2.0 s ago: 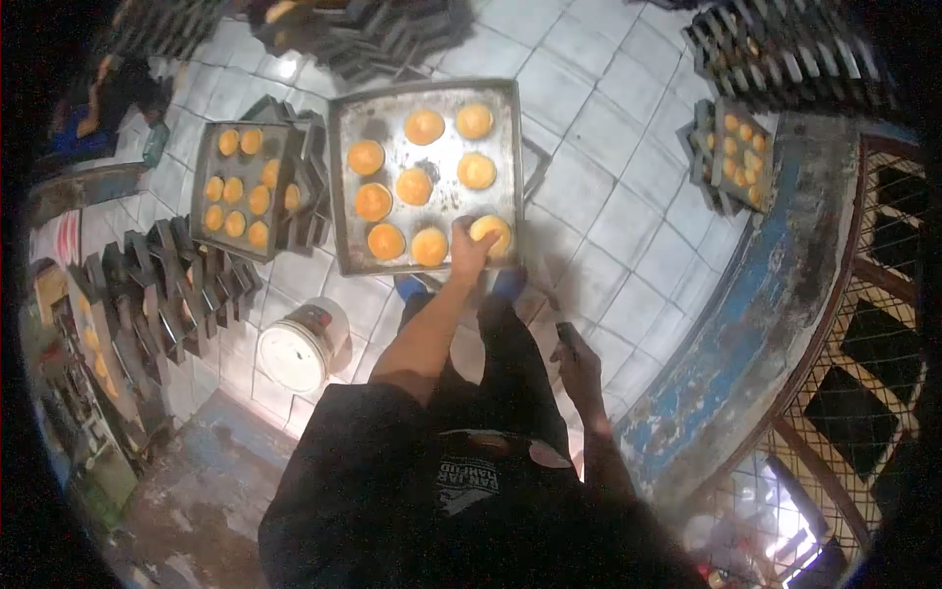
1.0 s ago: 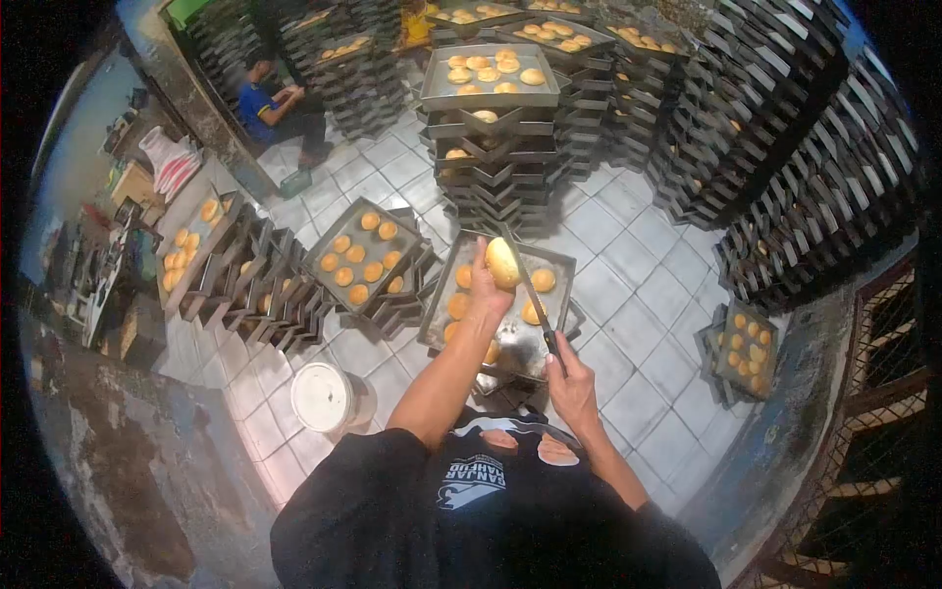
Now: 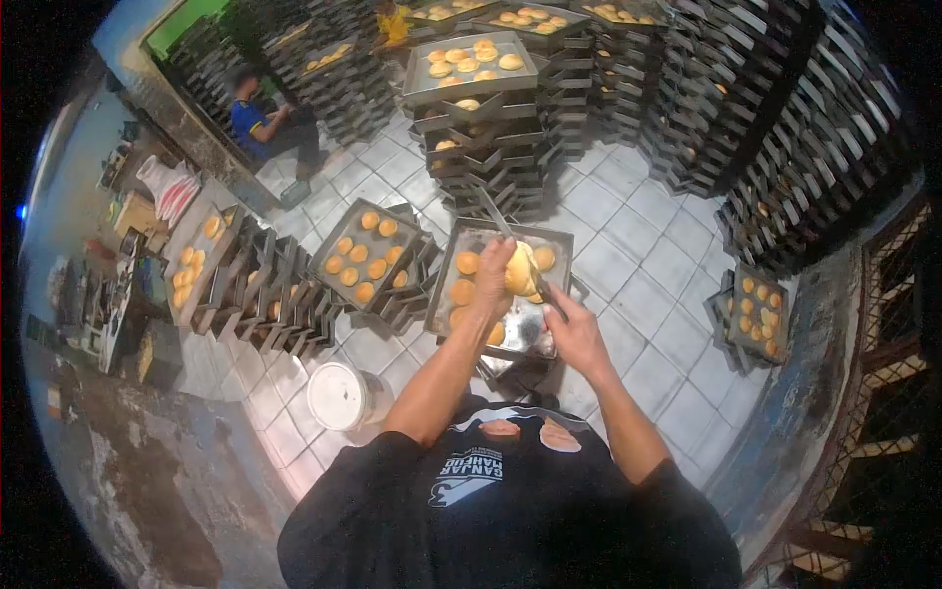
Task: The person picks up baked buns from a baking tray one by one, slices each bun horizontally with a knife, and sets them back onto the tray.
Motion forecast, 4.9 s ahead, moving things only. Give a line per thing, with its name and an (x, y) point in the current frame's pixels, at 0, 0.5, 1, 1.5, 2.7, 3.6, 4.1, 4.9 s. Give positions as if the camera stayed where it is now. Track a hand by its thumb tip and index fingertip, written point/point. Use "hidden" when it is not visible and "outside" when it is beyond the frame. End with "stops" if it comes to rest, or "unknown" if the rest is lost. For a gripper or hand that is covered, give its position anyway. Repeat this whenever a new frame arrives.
long knife with black handle: (518, 252) (529, 270) (541, 285) (530, 295) (559, 380) (515, 271) (518, 266) (506, 261)
round golden bun: (520, 269) (522, 270) (527, 269) (524, 282) (520, 329) stops
round golden bun: (536, 294) (536, 294) (536, 294) (536, 294) (539, 294) (479, 226) (495, 237) (498, 253)
left hand: (510, 240)/(512, 240) (508, 235)/(514, 232) (515, 232)/(524, 234) (503, 250)/(525, 256) (543, 287)/(531, 279) (451, 202)/(474, 205) (473, 204)/(492, 212) (470, 218)/(494, 229)
right hand: (550, 309)/(554, 283) (555, 313)/(555, 287) (561, 315)/(558, 292) (540, 320)/(543, 302) (557, 402)/(560, 393) (538, 321)/(543, 295) (535, 313)/(541, 286) (521, 305)/(528, 279)

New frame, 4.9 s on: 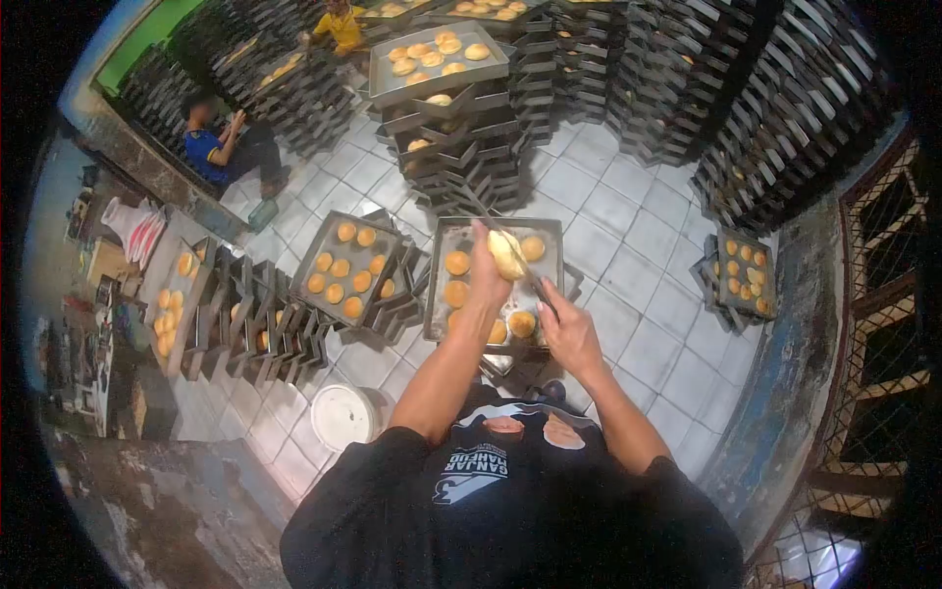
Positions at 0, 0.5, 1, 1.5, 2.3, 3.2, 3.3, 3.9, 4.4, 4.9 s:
long knife with black handle: (523, 265) (522, 269) (532, 290) (540, 320) (577, 356) (539, 256) (542, 262) (545, 236) (549, 258) (551, 264)
round golden bun: (506, 255) (499, 251) (502, 261) (524, 291) stops
round golden bun: (533, 247) (533, 247) (533, 247) (533, 247) (541, 255) (500, 222) (500, 225) (539, 250) (536, 256) (530, 252)
left hand: (473, 222)/(499, 230) (463, 219)/(493, 225) (478, 234)/(501, 239) (504, 266)/(521, 271) (552, 255)/(534, 247) (470, 200)/(494, 206) (471, 203)/(494, 208) (514, 219)/(531, 225) (520, 222)/(529, 232) (511, 217)/(523, 226)
right hand: (545, 309)/(547, 281) (552, 318)/(555, 292) (553, 324)/(555, 302) (553, 345)/(554, 337) (582, 385)/(585, 374) (569, 312)/(571, 291) (572, 319)/(574, 296) (580, 298)/(582, 272) (581, 303)/(581, 278) (582, 304)/(582, 284)

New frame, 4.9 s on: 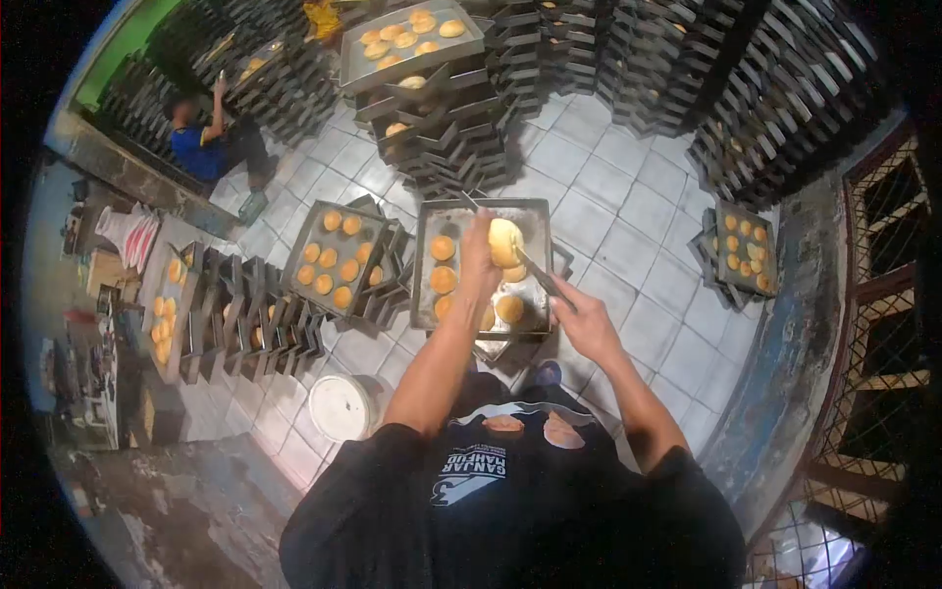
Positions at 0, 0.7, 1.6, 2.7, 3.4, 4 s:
long knife with black handle: (523, 259) (529, 273) (548, 355) (473, 239) (499, 253) (515, 262)
round golden bun: (484, 231) (484, 231) (487, 230) (439, 209) (471, 230) (456, 226)
left hand: (478, 209)/(494, 217) (474, 215)/(501, 220) (487, 220)/(474, 217) (406, 195)/(429, 194) (444, 203)/(467, 202) (434, 199)/(451, 196)
right hand: (557, 303)/(558, 279) (551, 301)/(550, 285) (556, 384)/(557, 382) (512, 300)/(514, 275) (522, 295)/(522, 263) (545, 321)/(545, 287)

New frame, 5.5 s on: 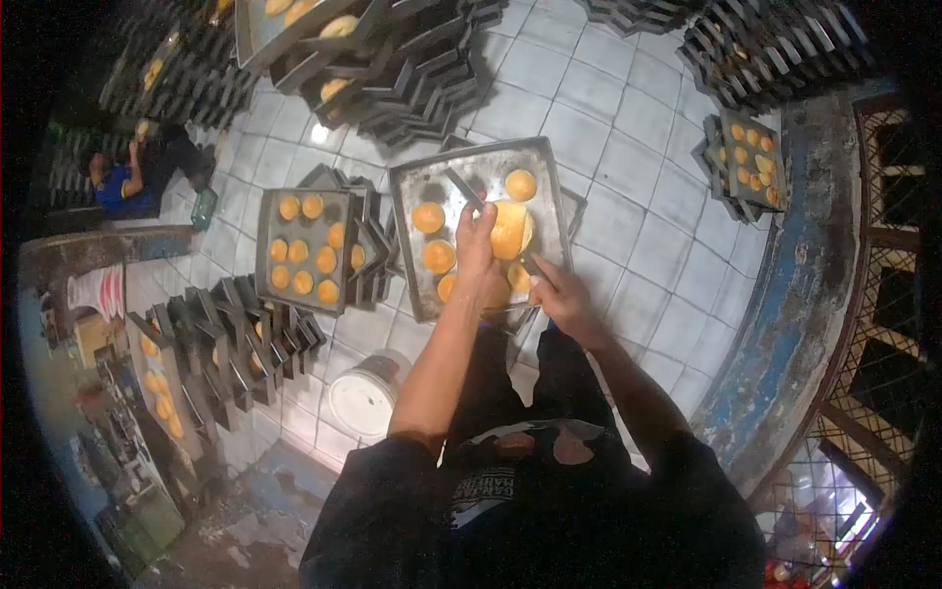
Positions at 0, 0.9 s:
long knife with black handle: (496, 224) (566, 279)
round golden bun: (511, 230) (473, 181)
left hand: (489, 205)/(486, 195) (417, 191)/(415, 199)
right hand: (537, 279)/(530, 255) (586, 312)/(579, 298)

